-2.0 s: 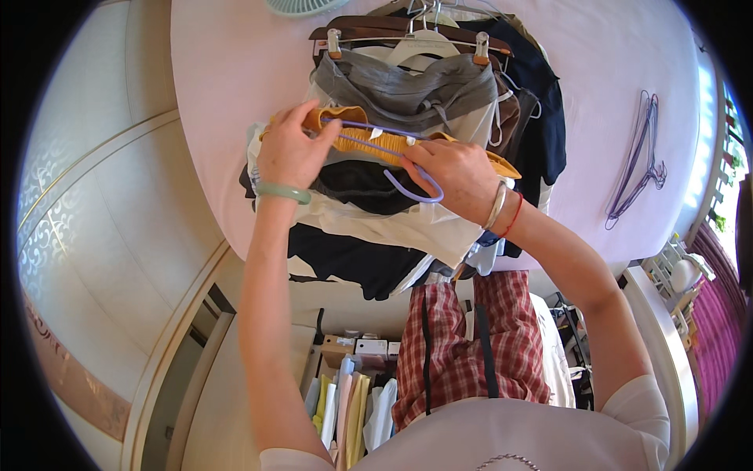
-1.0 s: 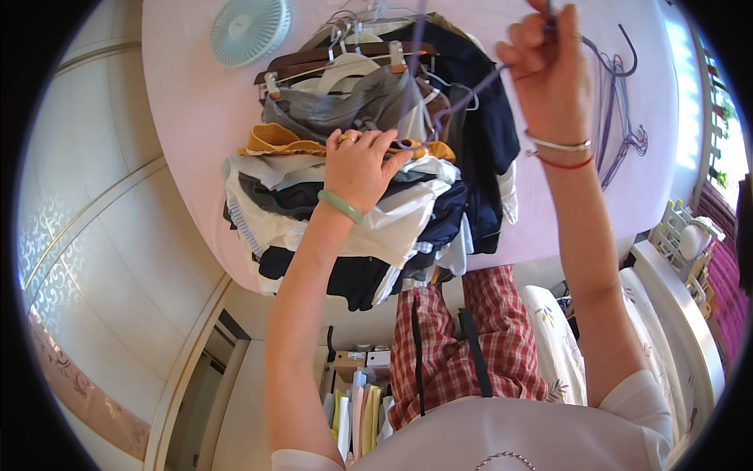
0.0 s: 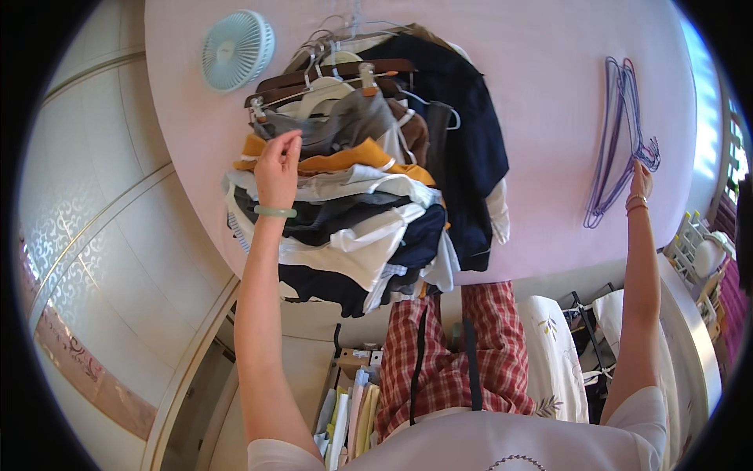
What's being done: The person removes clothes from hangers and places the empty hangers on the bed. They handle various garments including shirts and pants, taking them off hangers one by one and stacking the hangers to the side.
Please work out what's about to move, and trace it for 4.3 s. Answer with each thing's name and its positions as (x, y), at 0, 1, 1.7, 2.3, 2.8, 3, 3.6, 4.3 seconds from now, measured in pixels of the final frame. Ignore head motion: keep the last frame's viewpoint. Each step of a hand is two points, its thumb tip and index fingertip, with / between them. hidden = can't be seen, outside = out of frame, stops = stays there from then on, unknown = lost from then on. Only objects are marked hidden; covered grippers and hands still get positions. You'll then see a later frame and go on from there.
purple wire hanger: (619, 147) (600, 135) (600, 135) (600, 135) (600, 135) (600, 135) (600, 135) hidden
metal hanger with tan clips: (309, 88) (288, 133) (270, 142) (586, 100) (579, 120) stops
plain cream hanger: (324, 91) (324, 91) (324, 91) (324, 91) (324, 91) (324, 91) (305, 106) (323, 187)
white shorts with gray waistband: (335, 127) (335, 127) (335, 127) (335, 119) (298, 197) (316, 219) (316, 203) (316, 203)
brown shorts with white stripe: (409, 130) (409, 130) (409, 130) (409, 130) (409, 130) (409, 130) (409, 130) (312, 172)
left hand: (280, 152)/(280, 145) (240, 168)/(231, 152) (206, 169)/(193, 154) (329, 130)/(318, 104) (340, 229)/(332, 218) (352, 260)/(350, 239) (313, 213)/(306, 198) (268, 177)/(268, 171)
right hand: (614, 147)/(613, 152) (365, 106)/(362, 91) (370, 123)/(369, 106) (577, 150)/(573, 145) (576, 165)/(577, 164) (581, 163)/(585, 161) (348, 118)/(349, 105) (380, 195)/(383, 182)

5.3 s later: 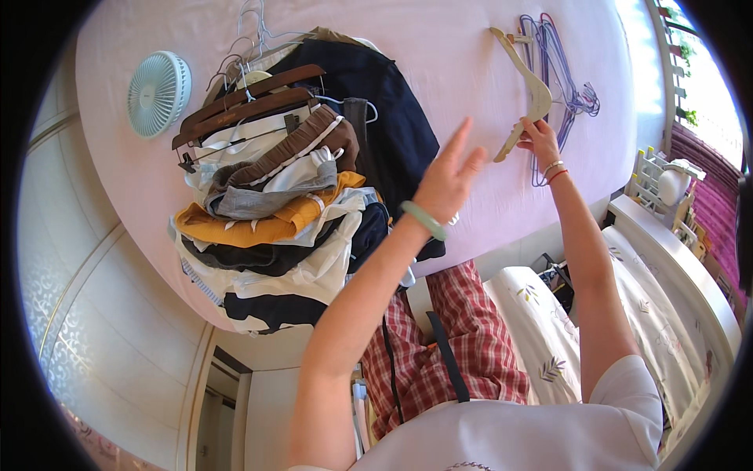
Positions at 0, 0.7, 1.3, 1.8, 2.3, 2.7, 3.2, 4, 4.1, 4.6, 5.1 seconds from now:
dark wooden clip hanger: (241, 113) (241, 113) (253, 111) (241, 138) (233, 133) (498, 63) (532, 99) stops
light blue wire hanger: (312, 101) (312, 101) (312, 101) (312, 101) (312, 101) (312, 101) (312, 101) (312, 101) (312, 101) (312, 101) (270, 109)
white shorts with gray waistband: (271, 194) (271, 194) (271, 194) (271, 194) (271, 194) (271, 194) (271, 194) (271, 194) (271, 194) (254, 208) (271, 184)
left hand: (481, 154)/(466, 121) (217, 148)/(209, 137) (203, 154)/(193, 154) (190, 192)/(185, 182) (165, 179)/(158, 169) (332, 127)/(321, 98) (536, 123)/(515, 103) (297, 96)/(293, 82) (280, 124)/(274, 111) (289, 191)/(278, 197) (251, 154)/(234, 128)
right hand: (525, 117)/(520, 120) (393, 99)/(394, 94) (328, 134)/(337, 131) (308, 134)/(316, 123) (318, 134)/(322, 125) (500, 120)/(491, 112) (519, 149)/(512, 149) (335, 117)/(333, 101) (315, 137)/(313, 115) (303, 188)/(300, 172) (313, 99)/(302, 92)

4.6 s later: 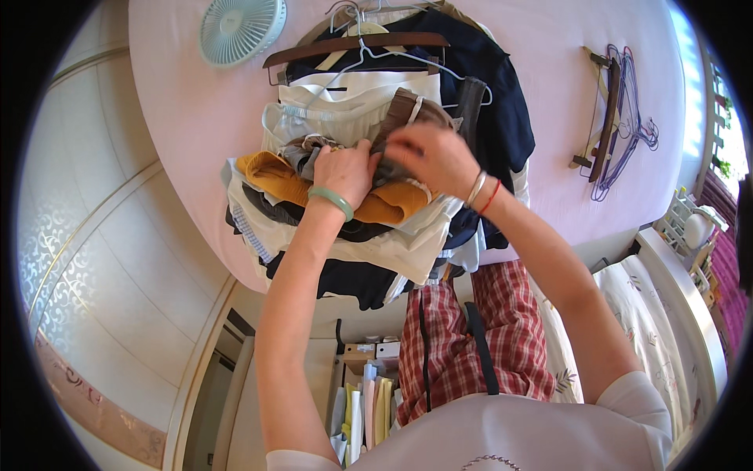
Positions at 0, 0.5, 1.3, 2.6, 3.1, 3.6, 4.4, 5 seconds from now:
light blue wire hanger: (376, 64) (375, 65) (465, 77) (574, 117) (576, 111) stops
dark wooden clip hanger: (355, 42) (355, 42) (355, 42) (355, 42) (355, 42) (361, 49) (346, 68) (621, 117)
white shorts with gray waistband: (341, 162) (376, 141) stops
pale elastic-waist shorts: (329, 120) (344, 114) (334, 123) (292, 109) (292, 109) hidden hidden hidden
white garment with black label: (359, 87) (359, 87) (359, 87) (359, 87) (359, 87) (351, 100) (356, 90) (356, 90)
left hand: (375, 154)/(361, 157) (342, 107)/(331, 74) (308, 164)/(291, 144) (589, 147)/(573, 123) (370, 115)/(369, 95) (272, 89)/(256, 86) (232, 93)/(235, 102) (555, 115)/(541, 89)
right hand: (400, 153)/(398, 136) (425, 68)/(414, 57) (506, 67)/(490, 58) (610, 142)/(607, 137) (455, 70)/(460, 48) (415, 84)/(421, 77) (441, 104)/(444, 89) (589, 149)/(580, 140)

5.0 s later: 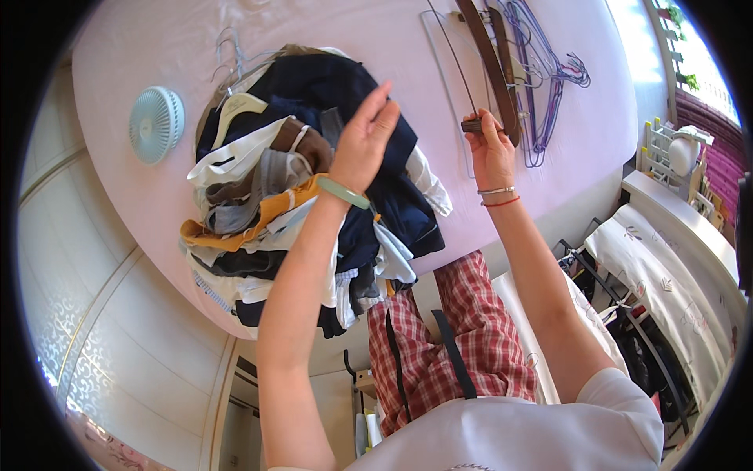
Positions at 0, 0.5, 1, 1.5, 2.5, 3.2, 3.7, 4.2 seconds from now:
dark wooden clip hanger: (491, 65) (486, 76) (470, 74) stops
cream hanger with printed logo: (238, 105) (238, 105) (238, 105) (238, 105) (248, 125) (318, 49) (489, 68) (515, 90)
white garment with black label: (235, 157) (235, 157) (209, 173) (216, 197) (228, 165) stops
navy garment with label: (241, 125) (241, 125) (241, 125) (241, 125) (244, 157) (259, 149) (234, 137) (234, 137)
left hand: (390, 106)/(386, 84) (344, 100)/(340, 84) (273, 152)/(264, 150) (264, 176)/(259, 167) (218, 159)/(210, 165) (217, 172)/(210, 163) (333, 83)/(324, 65) (446, 99)/(427, 82)
right hand: (487, 116)/(476, 111) (480, 136)/(473, 135) (488, 160)/(480, 158) (269, 111)/(266, 92) (260, 140)/(276, 115) (316, 64)/(316, 58) (488, 84)/(485, 86) (514, 108)/(515, 115)

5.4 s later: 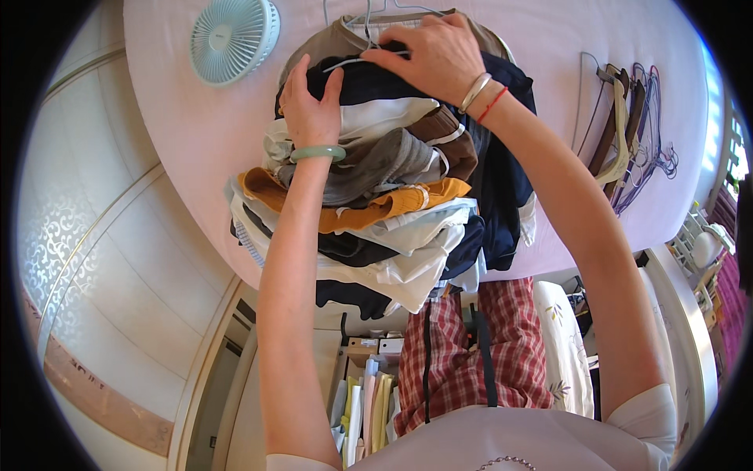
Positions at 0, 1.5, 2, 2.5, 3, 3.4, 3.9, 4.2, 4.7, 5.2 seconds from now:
light blue wire hanger: (374, 54) (412, 110) (660, 150) (619, 163) (633, 146) stops
light blue wire hanger: (394, 11) (394, 11) (394, 11) (394, 11) (394, 11) (395, 7) (367, 59) (400, 85) (440, 117) (457, 130)
white garment with black label: (371, 118) (371, 118) (371, 118) (371, 118) (371, 118) (394, 124) (378, 135) stops
navy long-sleeved top: (382, 82) (360, 93) (437, 74) (437, 74) (437, 74) (437, 74) (437, 74) (378, 99) (409, 114) (424, 126)
tan shirt with white sleeves: (365, 35) (365, 35) (365, 35) (365, 35) (365, 35) (365, 35) (346, 66) (373, 78) (396, 92) (389, 99)
left hand: (333, 71)/(308, 55) (340, 106)/(321, 69) (522, 143)/(510, 100) (461, 101)/(459, 78) (358, 73)/(352, 49) (385, 112)/(371, 120) (357, 77)/(316, 65) (326, 90)/(324, 73) (304, 88)/(319, 82) (316, 100)/(322, 87)
right hand: (378, 54)/(391, 42) (462, 106)/(439, 98) (672, 130)/(656, 115) (639, 161)/(624, 160) (625, 154)/(618, 147) (409, 8)/outside (378, 58)/(382, 54) (419, 86)/(418, 79) (479, 120)/(468, 115) (510, 138)/(494, 124)

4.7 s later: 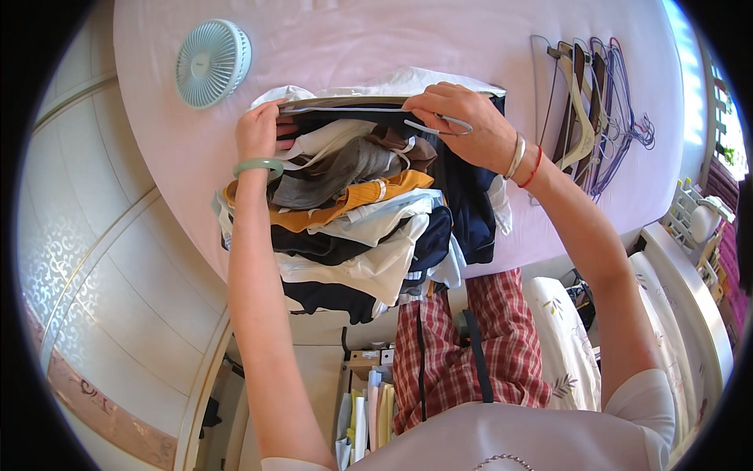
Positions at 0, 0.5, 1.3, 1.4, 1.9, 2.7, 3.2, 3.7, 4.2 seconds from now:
plain cream hanger: hidden hidden hidden hidden (558, 98) (559, 94) (623, 116) (630, 119) (643, 119)
dark wooden clip hanger: (595, 106) (595, 106) (595, 106) (595, 106) (595, 106) (584, 97) (637, 114) (643, 120) (651, 126)
light blue wire hanger: (546, 112) (546, 112) (546, 112) (546, 112) (546, 112) (533, 107) (605, 117) (607, 114) (621, 116)
dark wooden clip hanger: (568, 115) (568, 115) (568, 115) (568, 115) (568, 115) (557, 97) (621, 113) (622, 111) (632, 114)
cream hanger with printed logo: (585, 130) (585, 130) (585, 130) (585, 130) (551, 125) (560, 133) (621, 148) (622, 147) (636, 145)
light blue wire hanger: (592, 118) (592, 118) (592, 118) (592, 118) (592, 118) (578, 111) (633, 125) (633, 129) (643, 130)
light blue wire hanger: (382, 113) (388, 119) (567, 118) (560, 122) (519, 89) (535, 102) (606, 119) (614, 122) (633, 126)
bunch of purple wire hangers: (620, 120) (620, 120) (620, 120) (620, 120) (620, 120) (600, 108) (647, 123) (650, 131) (655, 131)
navy long-sleeved top: (376, 121) (393, 132) (445, 98) stops
tan shirt with white sleeves: (353, 100) (355, 109) (416, 27) stops
left hand: (274, 106)/(288, 99) (285, 116)/(291, 104) (531, 176)/(521, 128) (529, 179)/(524, 136) (522, 156)/(516, 115) (567, 139)/(554, 124) (625, 156)/(617, 142) (630, 152)/(616, 135) (635, 147)/(613, 131)
right hand: (422, 112)/(413, 109) (446, 120)/(431, 111) (602, 132)/(587, 121) (596, 140)/(582, 129) (593, 154)/(594, 147) (575, 147)/(568, 145) (631, 159)/(626, 154) (634, 164)/(628, 162) (665, 187)/(650, 170)

